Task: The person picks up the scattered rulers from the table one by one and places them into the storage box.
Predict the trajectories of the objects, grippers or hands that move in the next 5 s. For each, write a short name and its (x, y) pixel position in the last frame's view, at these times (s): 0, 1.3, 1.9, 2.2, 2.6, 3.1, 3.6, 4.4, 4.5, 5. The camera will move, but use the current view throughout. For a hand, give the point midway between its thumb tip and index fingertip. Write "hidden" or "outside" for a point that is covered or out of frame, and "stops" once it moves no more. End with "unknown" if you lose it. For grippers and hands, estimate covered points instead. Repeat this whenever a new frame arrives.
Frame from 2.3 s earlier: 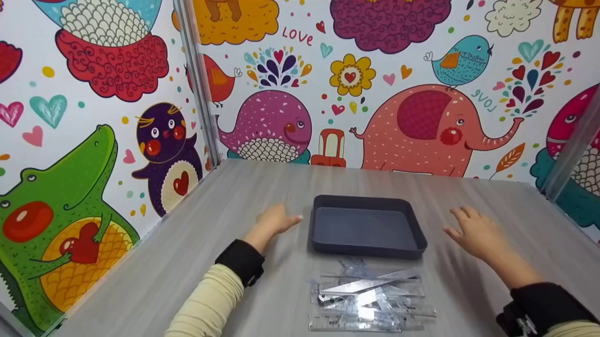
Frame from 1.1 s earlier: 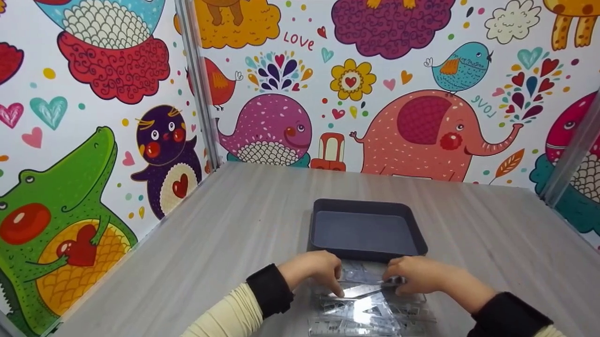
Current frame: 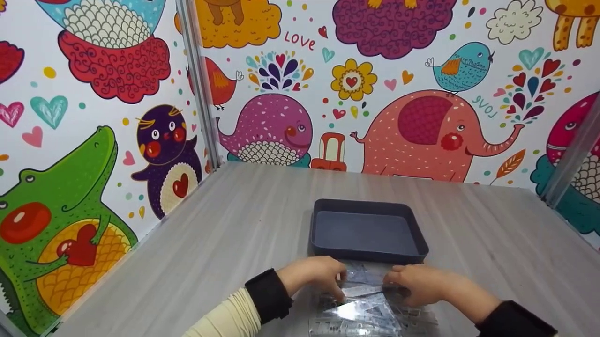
wide clear plastic ruler: (366, 278) (367, 234) (363, 235) (363, 240) (363, 243) stops
left hand: (342, 296) (345, 236) (340, 236) (340, 243) (338, 248) (338, 247) (339, 228) (333, 267) (333, 275) (340, 293)
right hand: (396, 297) (396, 242) (388, 241) (387, 246) (387, 249) (386, 248) (397, 233) (407, 269) (408, 275) (403, 290)

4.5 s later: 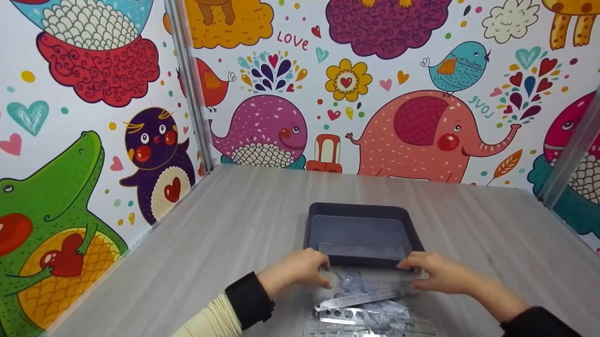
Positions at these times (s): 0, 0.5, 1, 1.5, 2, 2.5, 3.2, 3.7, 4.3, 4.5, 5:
steel ruler: (367, 298) (367, 298) (367, 298) (370, 296) (370, 293) (369, 282) (368, 252) (361, 240) (360, 249) stops
left hand: (329, 283) (336, 301) (341, 311) (343, 307) (340, 302) (337, 290) (337, 255) (332, 243) (331, 252) stops
right hand: (404, 282) (400, 298) (401, 298) (401, 298) (404, 295) (406, 286) (404, 261) (395, 248) (392, 256) stops

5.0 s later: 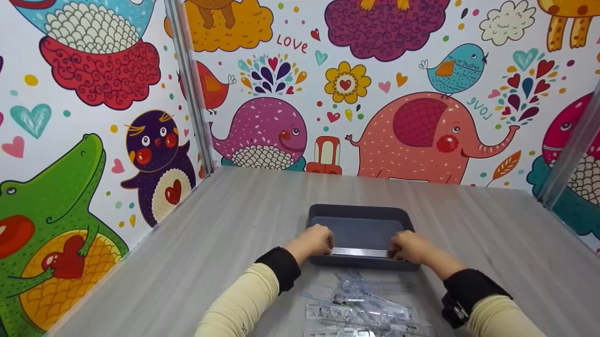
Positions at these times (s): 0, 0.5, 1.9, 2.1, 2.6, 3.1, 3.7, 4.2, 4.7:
left hand: (330, 254) (333, 247) (348, 295) (348, 298) (347, 299) (351, 295) (354, 295) (355, 294) (351, 288)
right hand: (395, 259) (401, 253) (379, 302) (379, 303) (379, 303) (373, 298) (369, 294) stops

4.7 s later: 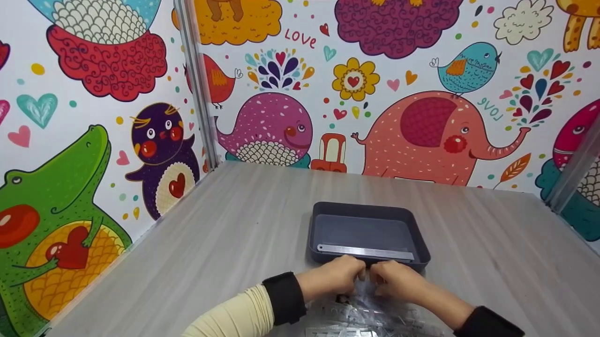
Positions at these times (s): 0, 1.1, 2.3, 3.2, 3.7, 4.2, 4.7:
small clear plastic ruler: (367, 282) (362, 239) (353, 246) (361, 250) stops
left hand: (355, 288) (349, 242) (341, 248) (327, 245) (325, 278) (328, 294) (338, 289)

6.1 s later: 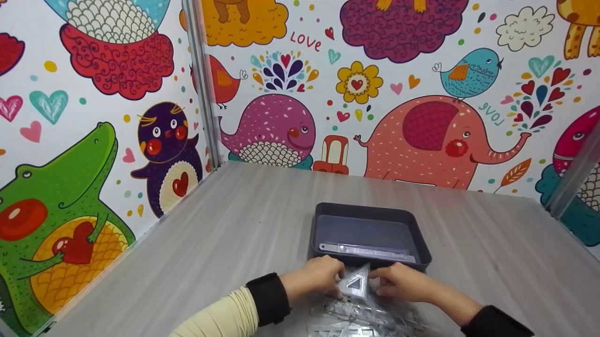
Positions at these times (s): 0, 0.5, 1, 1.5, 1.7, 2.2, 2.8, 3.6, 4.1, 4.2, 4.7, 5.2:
small clear set square: (355, 284) (354, 279) (356, 251) (351, 216) (350, 218) (346, 230) (345, 239) stops
left hand: (340, 292) (335, 296) (341, 273) (340, 238) (340, 238) (334, 245) (338, 246) (338, 299) (338, 306) (338, 306) (334, 312) (332, 311)
right hand: (373, 290) (380, 293) (381, 294) (381, 295) (382, 296) (382, 296) (383, 296) (382, 302) (386, 305) (386, 305) (389, 306) (386, 301)

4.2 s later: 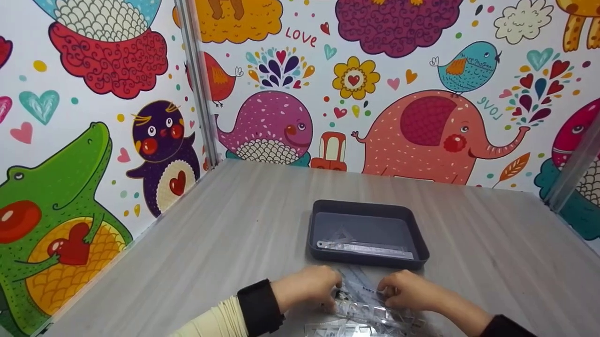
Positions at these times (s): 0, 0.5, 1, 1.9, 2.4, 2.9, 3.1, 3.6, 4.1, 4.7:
long clear set square: (368, 291) (369, 291) (369, 289) (378, 265) (383, 228) (372, 239) (370, 244) (375, 245) stops
right hand: (383, 302) (386, 304) (384, 298) (391, 267) (399, 232) (388, 236) (386, 246) (388, 249) (394, 249) (382, 317)

